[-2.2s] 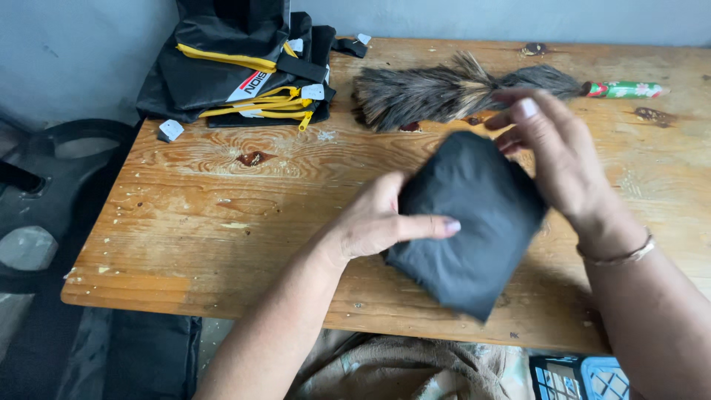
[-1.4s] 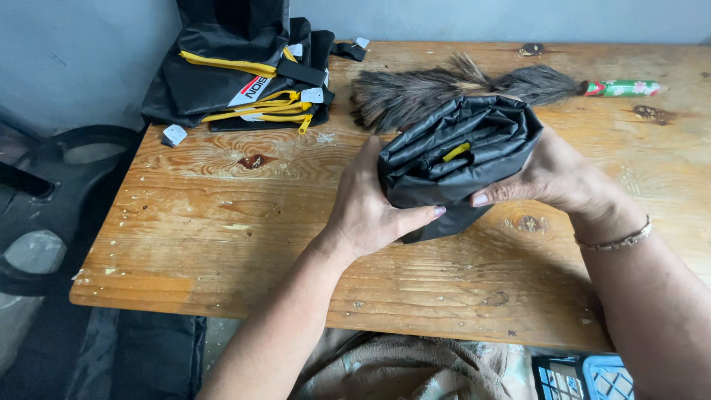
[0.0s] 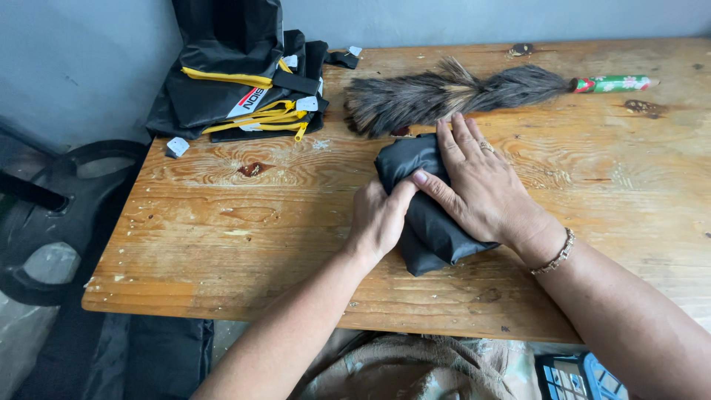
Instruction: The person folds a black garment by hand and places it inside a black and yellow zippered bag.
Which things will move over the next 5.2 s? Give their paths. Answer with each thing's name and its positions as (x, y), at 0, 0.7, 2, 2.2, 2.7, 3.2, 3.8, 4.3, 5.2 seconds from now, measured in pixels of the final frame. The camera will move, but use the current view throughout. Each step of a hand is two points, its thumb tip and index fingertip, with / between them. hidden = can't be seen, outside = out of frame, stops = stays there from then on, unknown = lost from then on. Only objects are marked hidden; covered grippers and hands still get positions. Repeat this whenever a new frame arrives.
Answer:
folded black garment: (431, 206) (430, 215) (429, 189) (432, 182) (445, 150) (439, 133) (430, 166) (446, 158) (447, 160)
left hand: (416, 175)/(408, 210) (409, 172)/(398, 214) (421, 172)/(398, 208) (424, 182)/(400, 199) (422, 185)/(423, 181) (430, 184)/(409, 119) (440, 184)/(390, 142) (455, 221)/(404, 142) (454, 212)/(404, 149)
right hand: (418, 179)/(441, 122) (407, 185)/(433, 131) (419, 265)/(459, 150) (410, 265)/(466, 139) (462, 205)/(472, 130) (517, 174)/(488, 117) (504, 123)/(479, 113) (519, 121)/(485, 113) (522, 123)/(493, 125)

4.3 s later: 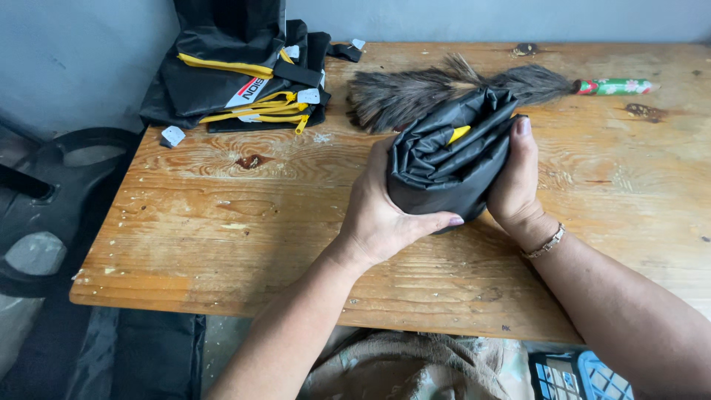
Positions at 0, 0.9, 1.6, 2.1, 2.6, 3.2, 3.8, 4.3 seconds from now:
folded black garment: (449, 156) (450, 157) (471, 223) (457, 233) (449, 231) (432, 217) (408, 181) (388, 161)
left hand: (458, 219)/(408, 137) (458, 210)/(407, 145) (448, 184)/(402, 143) (438, 198)/(422, 158) (430, 192)/(421, 161) (411, 156)/(399, 145) (366, 138)/(353, 140) (343, 119)/(328, 138)
right hand: (523, 120)/(489, 111) (526, 122)/(496, 124) (464, 122)/(453, 149) (444, 139)/(457, 175) (448, 153)/(473, 171) (441, 180)/(460, 165) (453, 157)/(492, 118) (441, 176)/(454, 168)

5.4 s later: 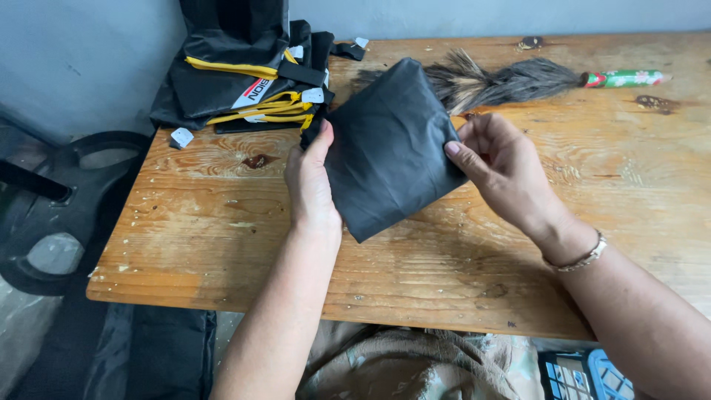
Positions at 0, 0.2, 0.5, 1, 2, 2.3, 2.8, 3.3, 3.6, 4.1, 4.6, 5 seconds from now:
folded black garment: (389, 150) (394, 162) (413, 211) (430, 219) (430, 219) (425, 218) (425, 218) (418, 218) (418, 217) (417, 217) (473, 248) (505, 265)
black and yellow zippered bag: (237, 33) (237, 33) (237, 33) (237, 33) (237, 33) (237, 33) (237, 33) (237, 33) (216, 3) (237, 0) (364, 56) (398, 94)
left hand: (336, 111)/(327, 132) (345, 115)/(331, 126) (386, 146)/(367, 130) (430, 155)/(431, 155) (435, 213)/(417, 161) (436, 211)/(413, 152) (424, 212)/(417, 157) (270, 93)/(277, 94) (262, 97)/(266, 84) (287, 75)/(268, 33) (338, 85)/(303, 75) (394, 190)/(388, 182)
right hand: (449, 144)/(455, 136) (467, 126)/(496, 93) (414, 195)/(410, 125) (416, 190)/(416, 143) (415, 185)/(406, 142) (416, 190)/(412, 137) (412, 196)/(412, 139) (417, 202)/(417, 139) (421, 202)/(417, 138) (420, 202)/(419, 138) (465, 235)/(463, 179) (496, 265)/(469, 209)

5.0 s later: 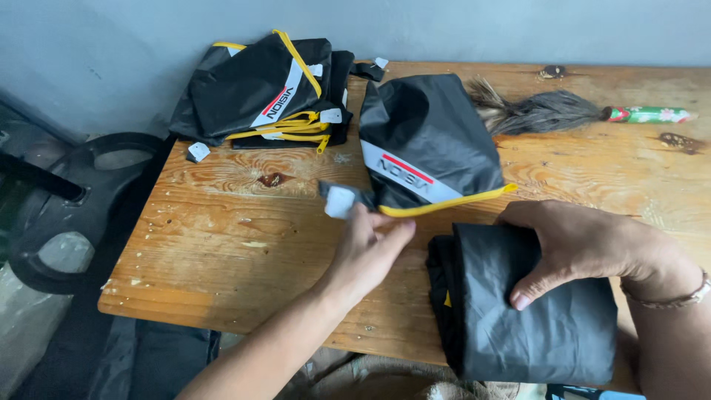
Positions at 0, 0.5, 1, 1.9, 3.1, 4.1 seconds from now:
folded black garment: (522, 306) (537, 268) (531, 248) (500, 267) (497, 242) (500, 240)
left hand: (411, 222)/(405, 211) (433, 251)/(452, 204) (432, 186)/(419, 200) (420, 216)/(444, 196) (416, 224)/(412, 233) (432, 225)/(423, 230)
right hand: (513, 306)/(485, 242) (534, 268)/(511, 211) (524, 199)/(523, 202) (477, 211)/(477, 183) (490, 182)/(494, 163) (492, 181)/(496, 162)

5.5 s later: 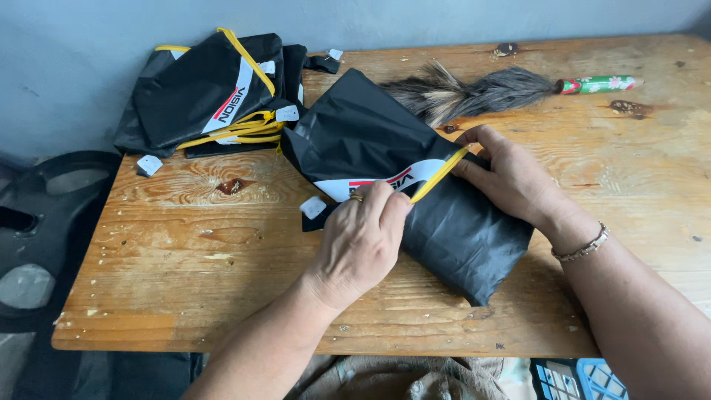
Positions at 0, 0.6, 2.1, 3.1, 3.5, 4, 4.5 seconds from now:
folded black garment: (464, 231) (452, 216) (443, 206) (447, 210) (457, 209) (424, 222) (412, 241)
black and yellow zippered bag: (367, 142) (381, 123) (384, 117) (378, 127) (399, 100) (377, 94) (403, 110)
left hand: (404, 209)/(405, 207) (374, 226)/(358, 199) (354, 192)/(353, 190) (363, 189)/(370, 181) (393, 206)/(391, 195) (401, 193)/(393, 169) (398, 236)/(393, 189)
right hand: (451, 167)/(458, 145) (459, 154)/(465, 140) (461, 139)/(470, 133) (457, 144)/(468, 130) (490, 115)/(499, 118) (463, 168)/(456, 118) (457, 220)/(444, 150)

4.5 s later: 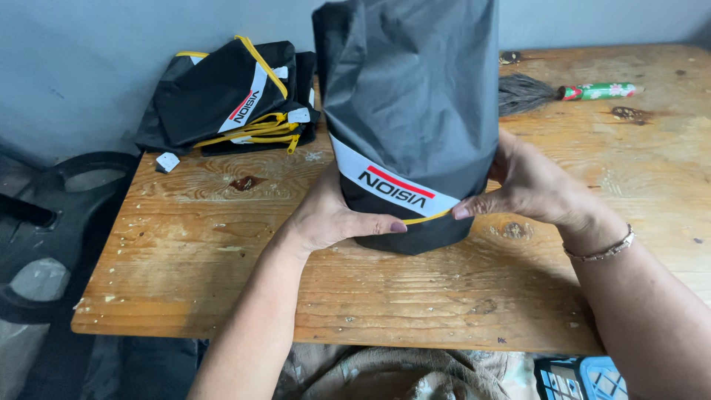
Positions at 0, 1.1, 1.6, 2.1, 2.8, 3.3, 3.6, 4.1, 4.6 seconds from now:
black and yellow zippered bag: (409, 111) (421, 161) (406, 155) (417, 162) (424, 248) (418, 243) (411, 246) (389, 243) (386, 247)
left hand: (403, 229)/(399, 186) (395, 238)/(388, 171) (406, 201)/(402, 189) (408, 183)/(407, 173) (424, 224)/(410, 183) (466, 289)/(414, 175) (467, 288)/(417, 173) (457, 274)/(409, 167) (450, 176)/(404, 162)
right hand: (460, 217)/(447, 150) (437, 239)/(432, 184) (443, 161)/(449, 174) (421, 222)/(428, 156) (473, 138)/(476, 151) (456, 214)/(483, 222) (445, 212)/(480, 214) (431, 208)/(425, 217) (414, 219)/(416, 221)

